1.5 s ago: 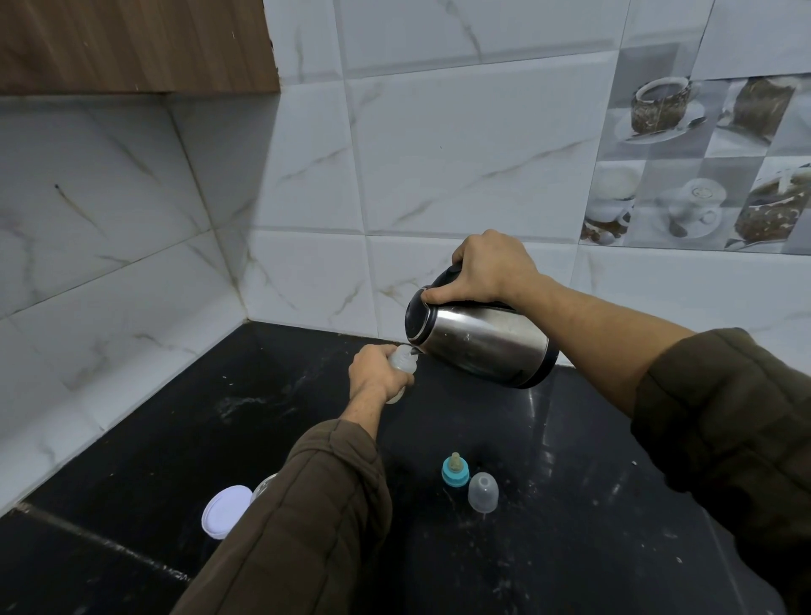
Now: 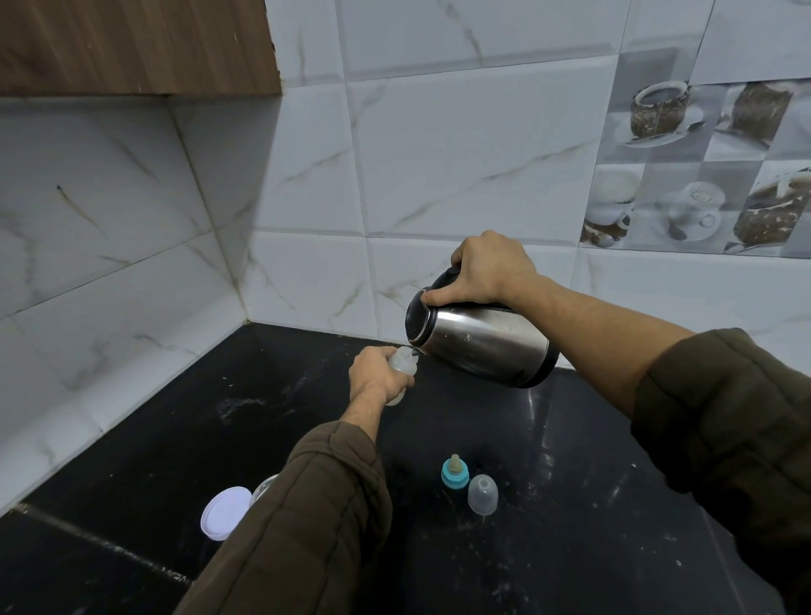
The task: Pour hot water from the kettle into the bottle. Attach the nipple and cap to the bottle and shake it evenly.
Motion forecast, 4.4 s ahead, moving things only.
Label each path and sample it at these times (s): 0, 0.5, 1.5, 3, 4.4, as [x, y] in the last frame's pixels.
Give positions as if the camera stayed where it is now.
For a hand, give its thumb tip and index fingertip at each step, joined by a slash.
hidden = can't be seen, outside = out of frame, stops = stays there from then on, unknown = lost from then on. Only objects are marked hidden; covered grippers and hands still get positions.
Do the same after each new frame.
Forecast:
stainless steel electric kettle: [483, 339] [483, 339] [475, 353] [452, 382] [452, 382]
clear baby bottle: [400, 374] [400, 375] [392, 387] [390, 467] [391, 479]
bottle nipple with teal ring: [455, 472] [455, 472] [455, 472] [455, 472] [380, 440]
left hand: [414, 382]/[402, 356] [413, 382]/[399, 354] [407, 391]/[388, 369] [407, 479]/[389, 450] [404, 485]/[386, 467]
right hand: [424, 299]/[477, 281] [424, 299]/[475, 282] [475, 287]/[519, 310] [456, 372]/[467, 381] [383, 454]/[372, 429]

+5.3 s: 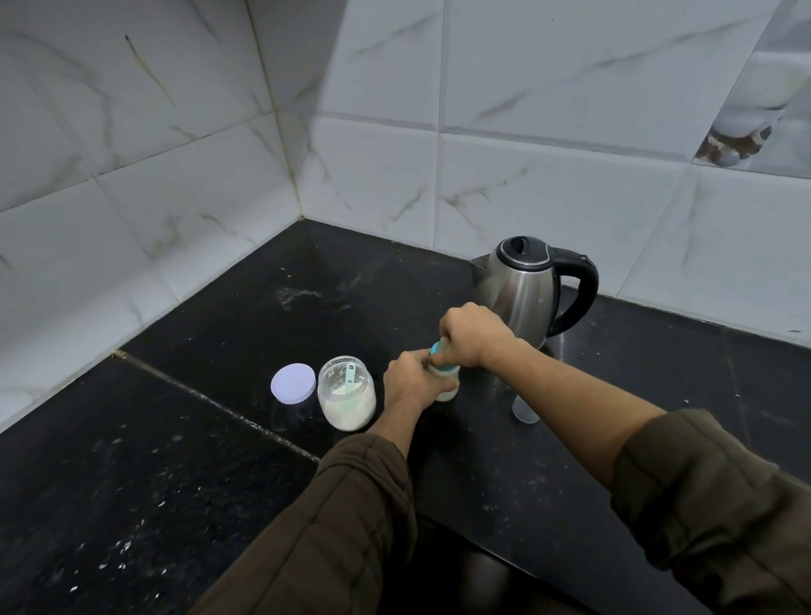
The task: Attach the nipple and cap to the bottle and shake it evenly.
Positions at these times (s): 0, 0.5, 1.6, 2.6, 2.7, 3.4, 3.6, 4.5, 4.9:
clear dome bottle cap: [526, 408] [526, 408] [526, 408] [526, 408] [526, 408] [526, 408] [526, 408] [526, 408] [513, 390]
right hand: [431, 358]/[450, 347] [432, 359]/[446, 345] [418, 346]/[461, 345] [433, 363]/[449, 345] [442, 365]/[449, 347] [444, 365]/[443, 346] [436, 360]/[447, 341] [511, 394]/[519, 372] [509, 380]/[511, 362]

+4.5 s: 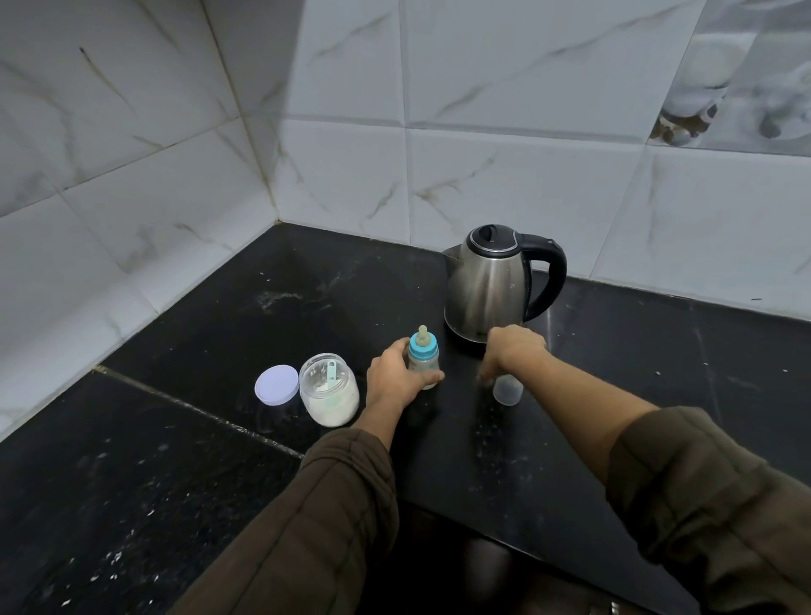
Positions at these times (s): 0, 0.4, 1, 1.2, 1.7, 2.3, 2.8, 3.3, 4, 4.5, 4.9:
clear baby bottle: [424, 369] [424, 369] [424, 370] [426, 371] [425, 372] [427, 336] [427, 276] [423, 162] [416, 83] [397, 135] [390, 103]
bottle nipple with teal ring: [423, 342] [422, 342] [423, 350] [422, 351] [421, 352] [423, 311] [425, 238] [448, 130] [468, 62] [416, 94] [418, 66]
clear dome bottle cap: [508, 389] [492, 375] [419, 332] [419, 340] [418, 342] [420, 295] [427, 218] [467, 107] [494, 50] [435, 67] [441, 38]
left hand: [441, 376]/[412, 342] [441, 374]/[414, 341] [436, 372]/[415, 353] [435, 373]/[417, 354] [434, 371]/[417, 356] [433, 329]/[419, 329] [437, 263]/[418, 265] [369, 217]/[349, 208] [364, 237]/[352, 217] [359, 239]/[347, 220] [365, 235]/[354, 214]
right hand: [489, 378]/[496, 356] [486, 365]/[487, 348] [415, 339]/[406, 316] [418, 349]/[415, 328] [418, 344]/[420, 333] [418, 324]/[429, 259] [408, 258]/[421, 191] [440, 111]/[458, 96] [453, 31]/[474, 43] [408, 69]/[418, 66] [405, 44]/[423, 35]

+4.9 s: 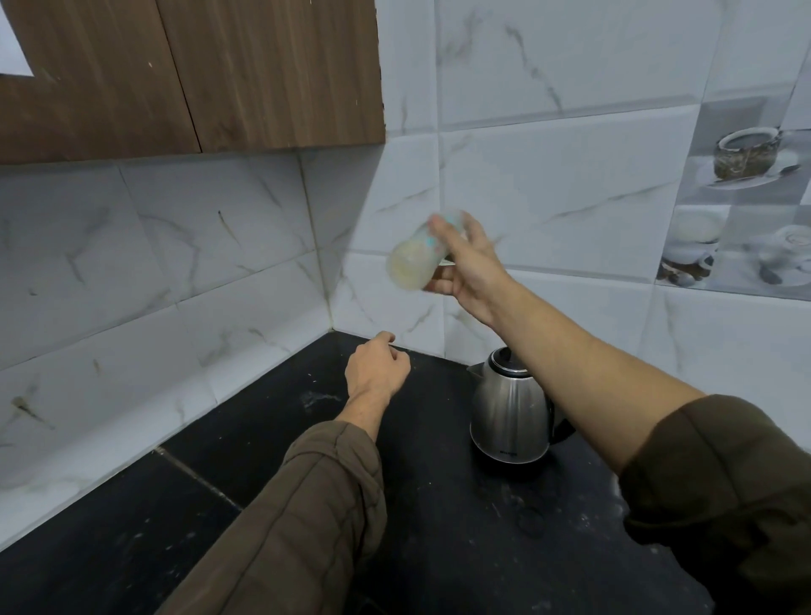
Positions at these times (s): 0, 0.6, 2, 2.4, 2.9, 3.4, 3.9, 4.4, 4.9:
clear baby bottle: [417, 259] [439, 222] [443, 207] [448, 208] [417, 255] [417, 251] [439, 210] [449, 213] [425, 261]
bottle nipple with teal ring: [438, 236] [468, 191] [485, 199] [483, 209] [423, 227] [429, 222] [486, 186] [494, 192] [439, 216]
clear dome bottle cap: [452, 222] [484, 177] [503, 197] [505, 209] [426, 215] [438, 208] [505, 178] [513, 185] [444, 198]
left hand: [395, 350]/[389, 331] [407, 335]/[399, 313] [400, 339]/[390, 318] [397, 341]/[388, 322] [398, 345]/[388, 327] [392, 345]/[383, 328] stops
right hand: [427, 225]/[443, 216] [466, 176]/[496, 174] [454, 182]/[473, 188] [461, 188]/[462, 203] [421, 212]/[420, 228] [434, 200]/[449, 203] [456, 176]/[500, 166] [459, 184]/[494, 176] [427, 214]/[446, 191]

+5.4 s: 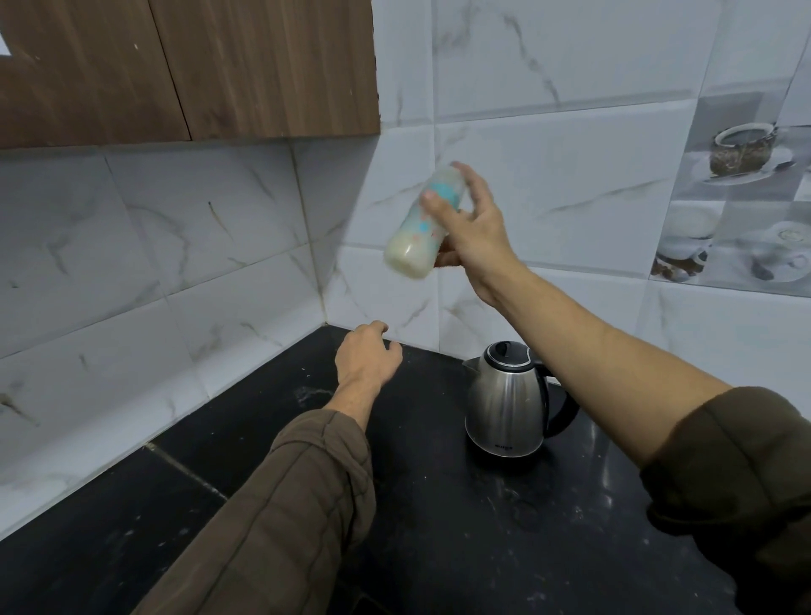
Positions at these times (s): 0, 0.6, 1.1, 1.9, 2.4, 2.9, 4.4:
clear baby bottle: [418, 240] [439, 220] [409, 261] [405, 258] [415, 241] [439, 200] [419, 218]
bottle nipple with teal ring: [442, 197] [483, 195] [421, 212] [417, 207] [439, 209] [480, 199] [451, 198]
clear dome bottle cap: [450, 179] [499, 189] [426, 191] [422, 188] [454, 193] [501, 197] [471, 187]
right hand: [437, 188]/[467, 172] [446, 190]/[475, 180] [406, 217]/[429, 179] [407, 208]/[422, 186] [438, 190]/[453, 193] [460, 171]/[475, 183] [445, 181]/[458, 187]

